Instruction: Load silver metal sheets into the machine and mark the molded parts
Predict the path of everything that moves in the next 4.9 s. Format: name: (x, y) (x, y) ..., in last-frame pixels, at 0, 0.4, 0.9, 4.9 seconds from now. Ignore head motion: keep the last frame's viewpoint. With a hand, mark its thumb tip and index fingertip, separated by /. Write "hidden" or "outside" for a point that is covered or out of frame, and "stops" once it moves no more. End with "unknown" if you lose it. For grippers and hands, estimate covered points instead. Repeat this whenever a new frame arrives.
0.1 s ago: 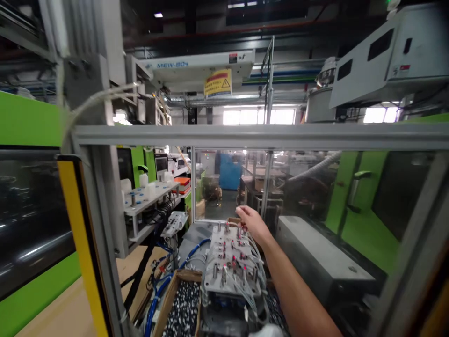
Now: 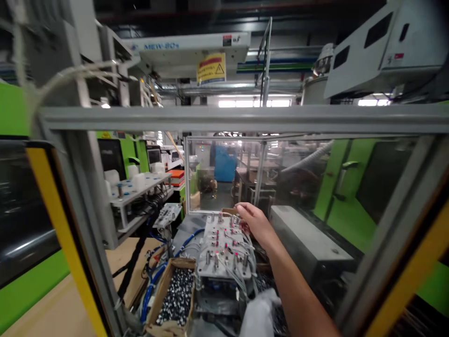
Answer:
right hand: (237, 210)/(234, 212) outside outside outside

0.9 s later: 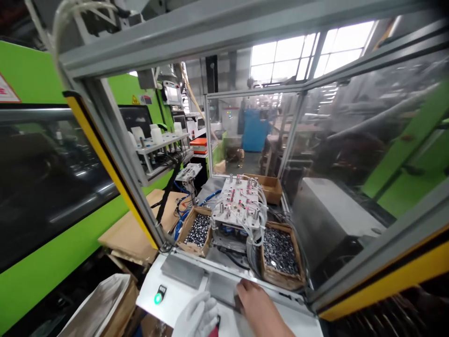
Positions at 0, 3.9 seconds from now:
stack of silver metal sheets: (226, 289) (216, 286)
left hand: (201, 298)/(206, 295) (210, 305)/(216, 296)
right hand: (247, 299)/(237, 293) (251, 330)/(239, 300)

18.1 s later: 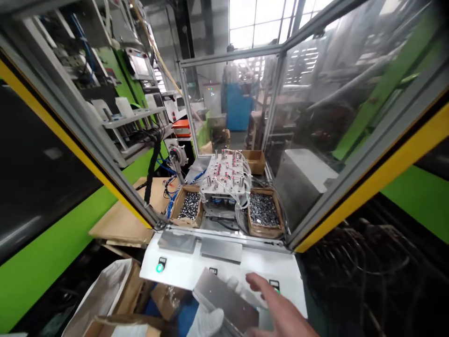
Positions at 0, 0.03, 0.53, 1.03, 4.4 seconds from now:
stack of silver metal sheets: (226, 301) (228, 302) (246, 304) (262, 319) (260, 322)
left hand: (226, 302)/(231, 283) (228, 301)/(234, 282) (248, 308)/(253, 295) (266, 329)/(267, 315) (245, 311)/(248, 294)
right hand: (252, 336)/(243, 280) (255, 335)/(245, 285) (264, 287)/(260, 291) (271, 308)/(272, 307) (268, 307)/(259, 298)

